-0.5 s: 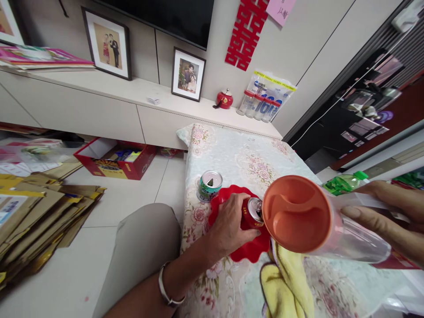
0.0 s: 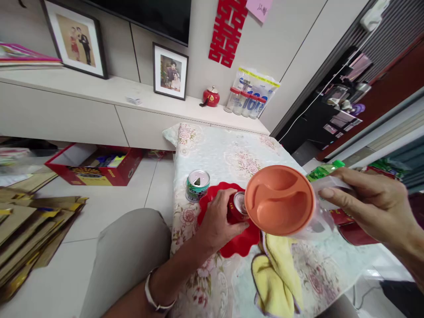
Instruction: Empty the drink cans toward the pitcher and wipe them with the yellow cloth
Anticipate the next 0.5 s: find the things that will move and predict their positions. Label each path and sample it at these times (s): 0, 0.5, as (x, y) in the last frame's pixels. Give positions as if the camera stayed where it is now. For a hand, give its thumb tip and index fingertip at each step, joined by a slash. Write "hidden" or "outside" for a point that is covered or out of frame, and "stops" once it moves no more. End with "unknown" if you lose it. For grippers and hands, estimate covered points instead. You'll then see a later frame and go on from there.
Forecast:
clear pitcher with orange lid: (290, 207) (303, 185)
right hand: (317, 191)/(324, 197) (348, 167)/(342, 170)

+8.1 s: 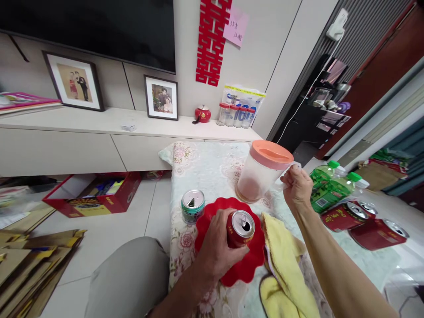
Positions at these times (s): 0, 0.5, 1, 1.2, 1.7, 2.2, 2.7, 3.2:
open red drink can: (240, 230) (239, 229) (240, 229) (242, 232) (243, 237) (245, 237) (247, 239) (248, 241)
yellow cloth: (286, 272) (286, 272) (293, 290) (310, 301) (317, 312) (293, 272) (338, 306) (310, 302)
left hand: (243, 245)/(240, 217) (244, 247)/(240, 217) (252, 250)/(241, 211) (254, 250)/(240, 214) (259, 252)/(243, 219) (259, 246)/(244, 220) (261, 247)/(243, 221) (263, 252)/(245, 223)
right hand: (290, 163)/(295, 179) (290, 179)/(287, 178) (280, 246)/(273, 233) (293, 245)/(282, 234) (277, 250)/(262, 250) (265, 230)/(256, 231) (296, 235)/(286, 224) (282, 246)/(265, 245)

